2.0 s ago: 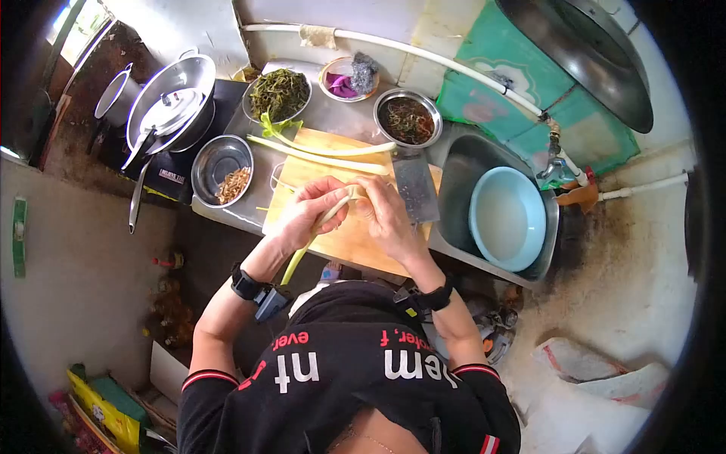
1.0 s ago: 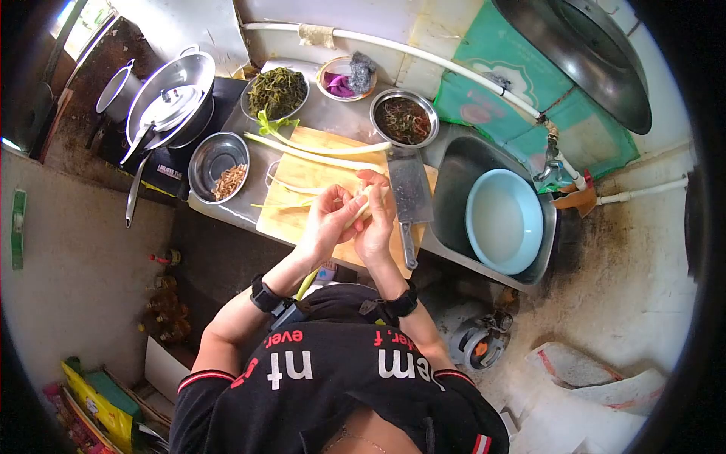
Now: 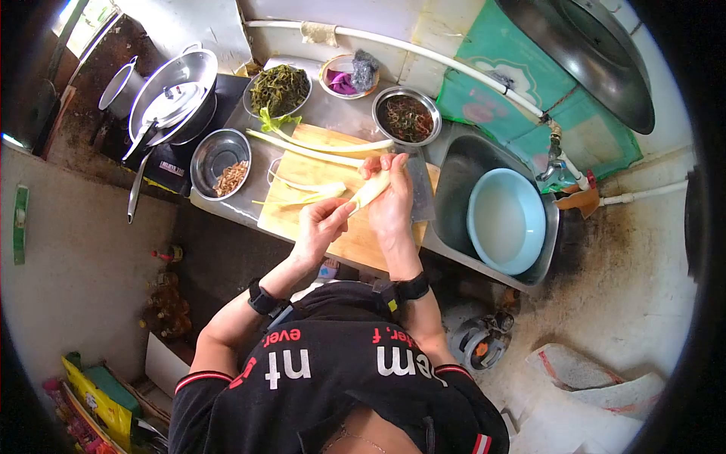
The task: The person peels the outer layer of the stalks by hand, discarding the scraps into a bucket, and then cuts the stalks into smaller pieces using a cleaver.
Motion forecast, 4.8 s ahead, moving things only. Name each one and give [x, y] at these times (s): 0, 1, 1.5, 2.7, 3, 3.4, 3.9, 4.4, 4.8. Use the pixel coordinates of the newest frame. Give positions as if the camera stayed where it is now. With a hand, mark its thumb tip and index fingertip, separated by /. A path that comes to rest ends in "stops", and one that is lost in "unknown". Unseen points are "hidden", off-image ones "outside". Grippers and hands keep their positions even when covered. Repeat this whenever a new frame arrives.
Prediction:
pale green celery stalk: [326, 233] [294, 235] [300, 234] [320, 221] [326, 218] [327, 215] [298, 207] stops
left hand: [351, 206]/[354, 211] [321, 213]/[315, 219] [329, 212]/[326, 220] [333, 212]/[330, 210] [336, 205]/[338, 208] [334, 194]/[342, 202] [322, 183]/[330, 192] [320, 190]/[323, 203] [313, 182]/[322, 199]
right hand: [408, 156]/[387, 169] [363, 173]/[361, 172] [336, 202]/[336, 197] [376, 175]/[359, 200] [365, 176]/[351, 197] [353, 185]/[349, 204] [386, 170]/[377, 173] [341, 179]/[344, 179] [340, 198]/[344, 197]

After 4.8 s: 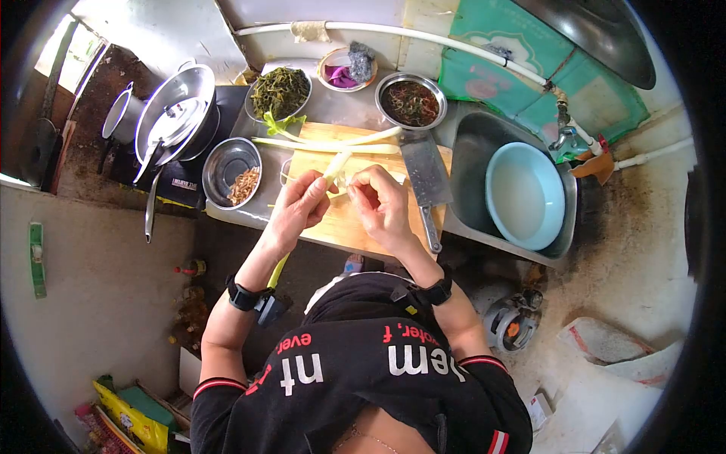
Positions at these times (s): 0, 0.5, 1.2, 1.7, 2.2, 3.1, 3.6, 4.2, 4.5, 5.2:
pale green celery stalk: [306, 204] [314, 202] [314, 206] [336, 225] [349, 223] [350, 211] [318, 200] [327, 194] [313, 183] [294, 169]
bunch of stringy celery fibers: hidden hidden hidden [344, 201] [353, 190] [364, 226] [397, 239] [342, 216] [341, 216] [429, 235]
left hand: [323, 178]/[335, 193] [340, 184]/[344, 194] [342, 149]/[347, 168] [326, 155]/[331, 172] [342, 161]/[347, 170] [341, 163]/[344, 180] [293, 149]/[297, 165] [314, 143]/[324, 158] [300, 148]/[313, 159] [270, 141]/[287, 143]
right hand: [352, 191]/[357, 188] [363, 171]/[353, 155] [348, 179]/[347, 173] [360, 214]/[357, 209] [365, 179]/[357, 195] [412, 214]/[411, 245] [442, 220]/[437, 249] [338, 228]/[340, 227] [340, 226]/[343, 225] [445, 226]/[439, 231]

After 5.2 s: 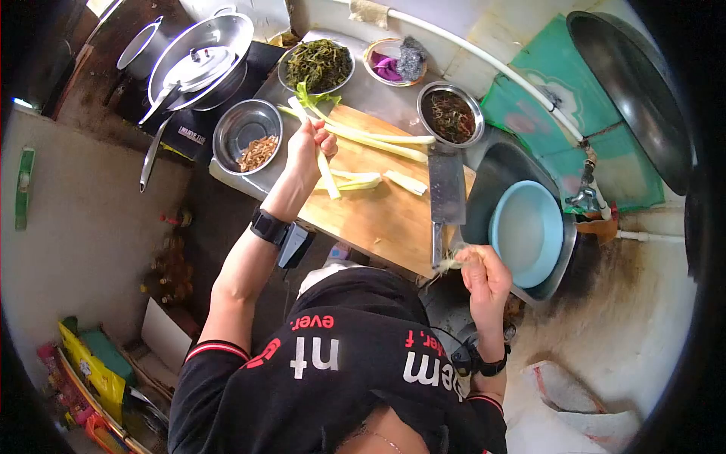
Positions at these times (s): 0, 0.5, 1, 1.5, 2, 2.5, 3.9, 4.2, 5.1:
pale green celery stalk: [318, 150] [335, 152] [362, 163] [363, 155] stops
bunch of stringy celery fibers: [450, 262] [494, 263] [495, 291] [499, 347] [451, 410] [436, 385] hidden hidden hidden
left hand: [302, 115]/[320, 123] [368, 163]/[368, 153] [370, 170]/[377, 159] [437, 262]/[442, 261] [391, 303]/[391, 303] [382, 336]/[381, 335] [382, 332]/[381, 328] [344, 270]/[347, 265] [315, 184]/[318, 179]
right hand: [469, 259]/[461, 260] [499, 274]/[500, 268] [499, 301]/[503, 298] [498, 358]/[503, 353] [451, 413]/[454, 413] [428, 388]/[440, 383] [464, 383]/[467, 379] [458, 306]/[458, 300] [404, 157]/[403, 149]

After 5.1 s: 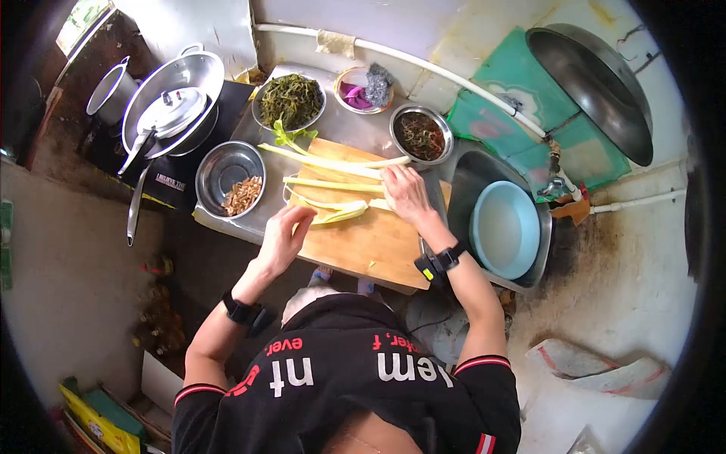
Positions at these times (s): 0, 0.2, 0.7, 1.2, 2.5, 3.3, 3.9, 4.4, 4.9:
celery stalk with wide white base: [327, 165] [339, 188] [379, 235] [365, 239] [354, 247] [362, 245] [379, 245] [386, 244] [384, 238]
left hand: [310, 221]/[312, 216] [370, 198]/[378, 182] [416, 236]/[409, 243] [390, 230]/[392, 237] [384, 218]/[384, 229] [381, 218]/[383, 230] [396, 217]/[389, 232] [403, 220]/[393, 236] [405, 221]/[409, 231]
right hand: [386, 183]/[385, 176] [419, 207]/[417, 201] [416, 240]/[421, 231] [399, 240]/[403, 231] [391, 231]/[394, 217] [397, 238]/[395, 221] [409, 233]/[399, 216] [421, 229]/[409, 209] [422, 232]/[402, 204]

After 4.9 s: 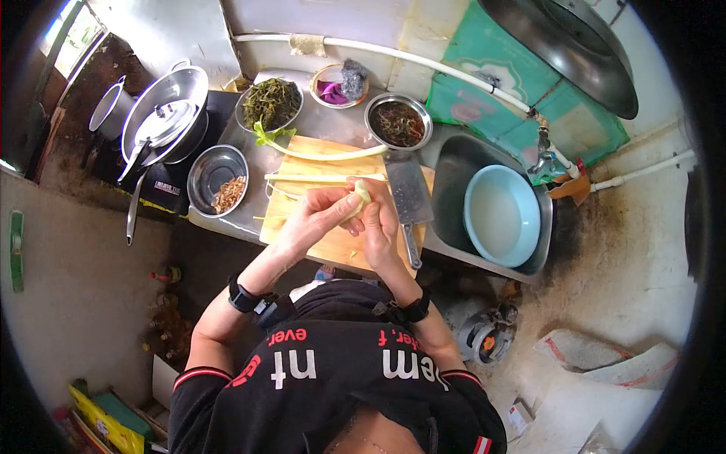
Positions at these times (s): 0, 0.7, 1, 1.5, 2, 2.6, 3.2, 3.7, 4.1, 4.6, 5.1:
celery stalk with wide white base: [344, 218] [342, 214] [335, 215] [339, 208] [339, 205] [337, 201] [330, 201] [292, 205] [306, 211] [296, 223] [301, 220]
left hand: [355, 197]/[366, 209] [364, 205]/[368, 219] [363, 206]/[363, 217] [344, 213]/[343, 224] [354, 210]/[356, 220] [339, 200]/[336, 221] [329, 207]/[325, 227] [305, 191]/[300, 200] [328, 185]/[332, 189] [324, 203]/[323, 195] [318, 221]/[314, 220]
right hand: [375, 207]/[357, 182] [365, 185]/[347, 185] [378, 179]/[358, 193] [421, 151]/[394, 169] [399, 144]/[379, 165] [412, 134]/[395, 150] [432, 128]/[421, 140] [430, 120]/[414, 128] [283, 258]/[294, 239] [341, 194]/[342, 190] [348, 202]/[350, 206]

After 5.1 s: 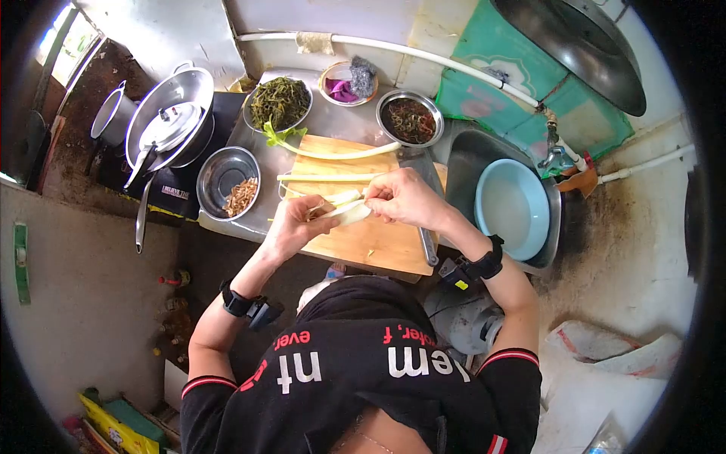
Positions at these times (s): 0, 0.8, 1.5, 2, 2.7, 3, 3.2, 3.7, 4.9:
celery stalk with wide white base: [321, 221] [322, 222] [326, 217] [322, 222] [319, 219] [305, 220] [293, 211] [304, 207] [330, 216]
left hand: [339, 222]/[334, 221] [343, 218]/[339, 217] [336, 219]/[328, 212] [334, 224]/[326, 219] [332, 198]/[332, 200] [313, 181]/[314, 185] [293, 166]/[295, 173] [323, 181]/[313, 187] [322, 158]/[324, 174]
right hand: [368, 203]/[371, 206] [361, 219]/[355, 220] [376, 203]/[371, 207] [369, 211]/[368, 219] [344, 212]/[341, 223] [335, 234]/[335, 244] [345, 244]/[344, 254] [389, 186]/[389, 191] [339, 221]/[344, 219]

